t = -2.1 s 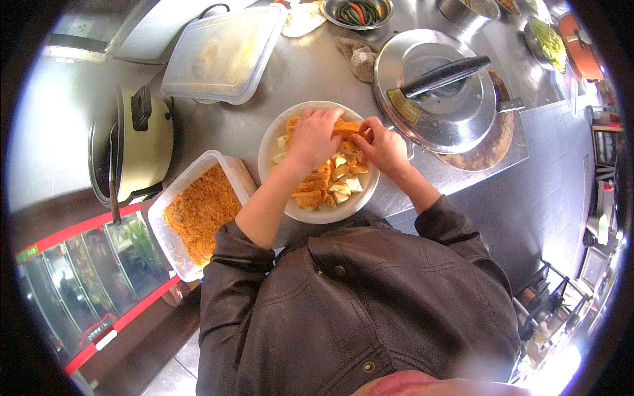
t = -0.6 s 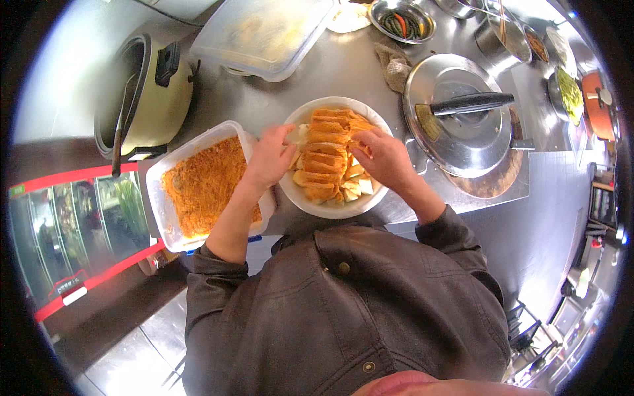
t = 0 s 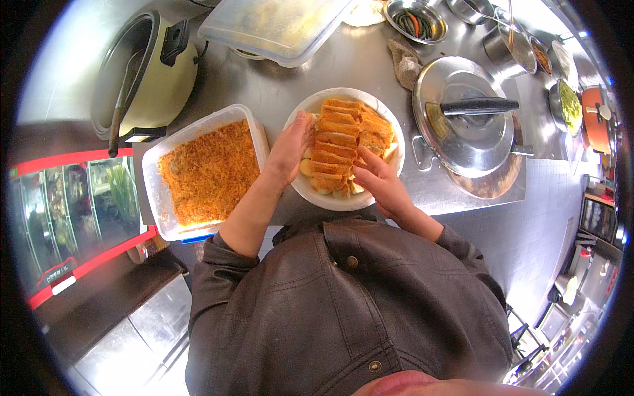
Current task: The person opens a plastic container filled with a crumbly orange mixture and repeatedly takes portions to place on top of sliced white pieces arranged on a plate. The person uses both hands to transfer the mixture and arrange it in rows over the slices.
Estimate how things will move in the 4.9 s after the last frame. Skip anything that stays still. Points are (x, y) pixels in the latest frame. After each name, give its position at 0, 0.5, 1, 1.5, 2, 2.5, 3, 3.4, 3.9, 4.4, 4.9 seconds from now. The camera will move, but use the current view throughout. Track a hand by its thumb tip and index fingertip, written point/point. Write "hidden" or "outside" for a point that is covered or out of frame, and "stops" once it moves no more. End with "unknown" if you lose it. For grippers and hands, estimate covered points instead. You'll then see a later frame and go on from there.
left hand: (300, 111)/(315, 116) (298, 108)/(312, 114) (304, 101)/(316, 108) (304, 94)/(313, 101) (317, 86)/(327, 99) (318, 84)/(331, 97) (310, 86)/(323, 96) (308, 93)/(319, 97) (292, 124)/(305, 121) (295, 148)/(313, 144) (295, 148)/(311, 144)
right hand: (356, 169)/(359, 150) (355, 169)/(359, 149) (348, 165)/(358, 141) (365, 135)/(369, 115) (365, 129)/(354, 99) (359, 126)/(345, 101) (349, 116)/(334, 101) (354, 111)/(349, 100) (364, 157)/(364, 148) (347, 179)/(346, 159) (344, 170)/(348, 150)

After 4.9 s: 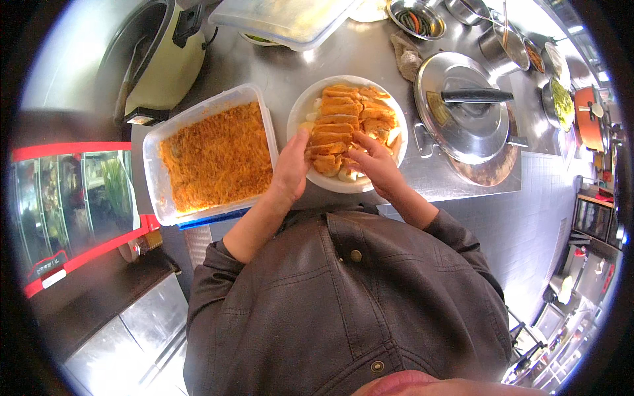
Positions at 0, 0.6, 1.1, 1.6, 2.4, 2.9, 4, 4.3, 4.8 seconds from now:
orange coated meat slice: (374, 94) (374, 94) (374, 94) (379, 94) (386, 99) (375, 109) stops
left hand: (302, 130)/(317, 128) (303, 132)/(317, 129) (326, 103)/(326, 94) (369, 95)/(370, 88) (369, 115)/(365, 105) (369, 117)/(368, 102) (360, 97)/(366, 90) stops
right hand: (350, 153)/(352, 136) (358, 146)/(360, 130) (384, 116)/(388, 108) (392, 104)/(387, 96) (400, 107)/(399, 105) (389, 108)/(388, 107) (387, 106)/(387, 104) (385, 116)/(389, 111) (387, 116)/(390, 118)

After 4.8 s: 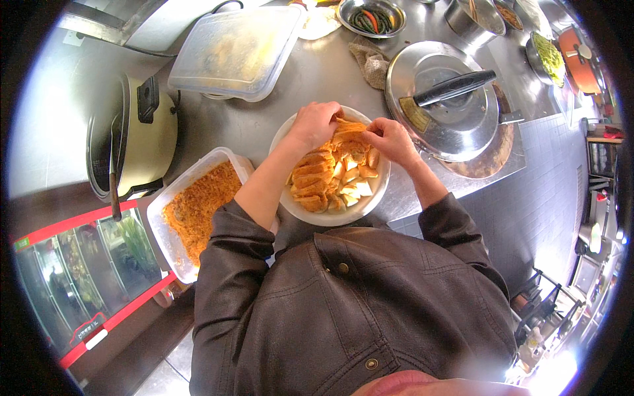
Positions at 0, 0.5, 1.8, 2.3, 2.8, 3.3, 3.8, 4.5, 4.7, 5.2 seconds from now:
orange coated meat slice: hidden (354, 148) (354, 151) (364, 157) (349, 130) (350, 133) (352, 133) (349, 145) stops
left hand: (334, 122)/(336, 115) (339, 140)/(339, 134) (360, 175)/(341, 157) (355, 168)/(348, 161) (338, 138)/(330, 133) (347, 152)/(340, 141) (349, 155)/(346, 145) (163, 214)/(155, 209) (169, 228)/(166, 222) (180, 220)/(180, 214)
right hand: (364, 134)/(370, 134) (362, 133)/(370, 129) (362, 152)/(369, 149) (370, 156)/(373, 149) (364, 135)/(367, 129) (363, 137)/(365, 132) (362, 137)/(367, 126) (364, 155)/(365, 149) (330, 186)/(330, 181) (269, 238)/(270, 234)

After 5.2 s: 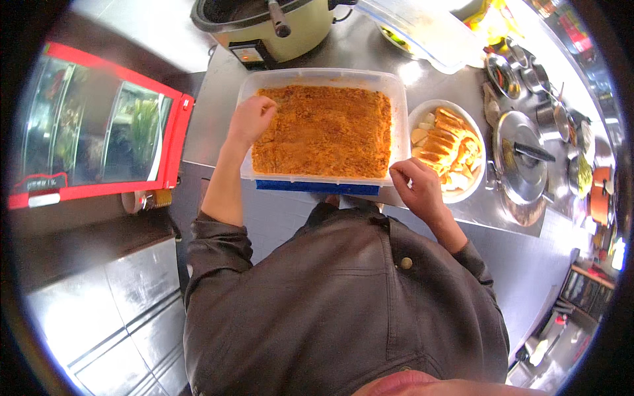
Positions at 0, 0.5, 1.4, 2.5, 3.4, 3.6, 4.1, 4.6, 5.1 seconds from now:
orange coated meat slice: hidden hidden hidden hidden (284, 104) (311, 105) (385, 119) (464, 163) (459, 146)
left hand: (274, 110)/(274, 107) (265, 78)/(266, 70) (250, 104)/(246, 98) (252, 104)/(247, 99) (253, 103)/(247, 96) (260, 98)/(252, 86) (374, 110)/(372, 108) (457, 158)/(454, 150) (451, 146)/(451, 133)
right hand: (395, 174)/(396, 171) (394, 177)/(396, 177) (285, 112)/(289, 109) (273, 104)/(268, 103) (300, 101)/(298, 91) (319, 110)/(322, 97) (394, 124)/(391, 119) (474, 168)/(473, 164) (469, 151)/(468, 149)

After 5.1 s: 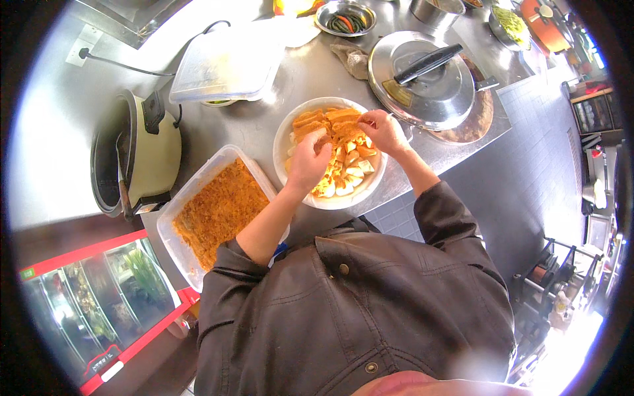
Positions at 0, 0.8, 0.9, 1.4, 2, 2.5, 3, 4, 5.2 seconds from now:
orange coated meat slice: hidden hidden hidden hidden hidden hidden hidden (197, 216) (220, 211)
left hand: (330, 146)/(325, 131) (347, 159)/(340, 138) (329, 164)/(322, 142) (169, 243)/(160, 240) (183, 241)/(175, 235) (181, 242)/(175, 235) (183, 241)/(176, 235) (182, 240)/(176, 233) (211, 221)/(211, 217)
right hand: (360, 125)/(360, 123) (362, 132)/(366, 119) (356, 136)/(359, 123) (273, 178)/(269, 174) (200, 221)/(199, 216) (197, 219)/(190, 211) (195, 226)/(186, 207) (199, 223)/(188, 203) (215, 200)/(221, 202)

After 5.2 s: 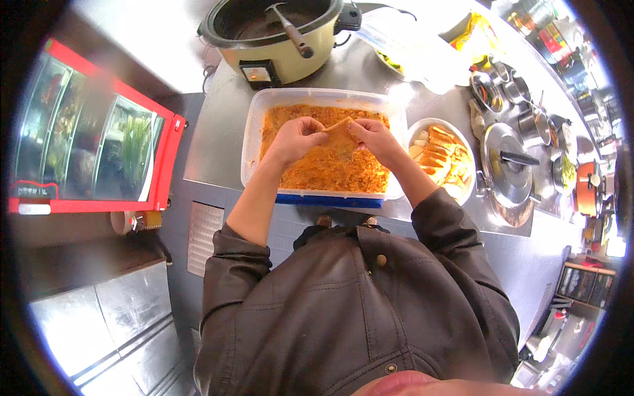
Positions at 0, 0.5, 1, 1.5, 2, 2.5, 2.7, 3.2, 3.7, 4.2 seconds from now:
orange coated meat slice: (339, 137) (420, 141) (457, 174) (453, 163) (456, 161) (450, 162) (450, 162) hidden hidden hidden
left hand: (326, 137)/(323, 134) (424, 147)/(421, 138) (451, 171)/(453, 167) (449, 160)/(448, 150) (446, 164)/(449, 154) (443, 151)/(443, 137) (429, 135)/(427, 119) (301, 118)/(295, 113) (250, 140)/(245, 126) (251, 140)/(246, 124)
right hand: (347, 124)/(342, 131) (418, 158)/(423, 149) (463, 180)/(461, 176) (458, 169)/(456, 172) (461, 170)/(466, 167) (456, 170)/(462, 166) (459, 168)/(466, 164) (451, 162)/(451, 159) (387, 145)/(386, 142) (383, 155)/(383, 150)

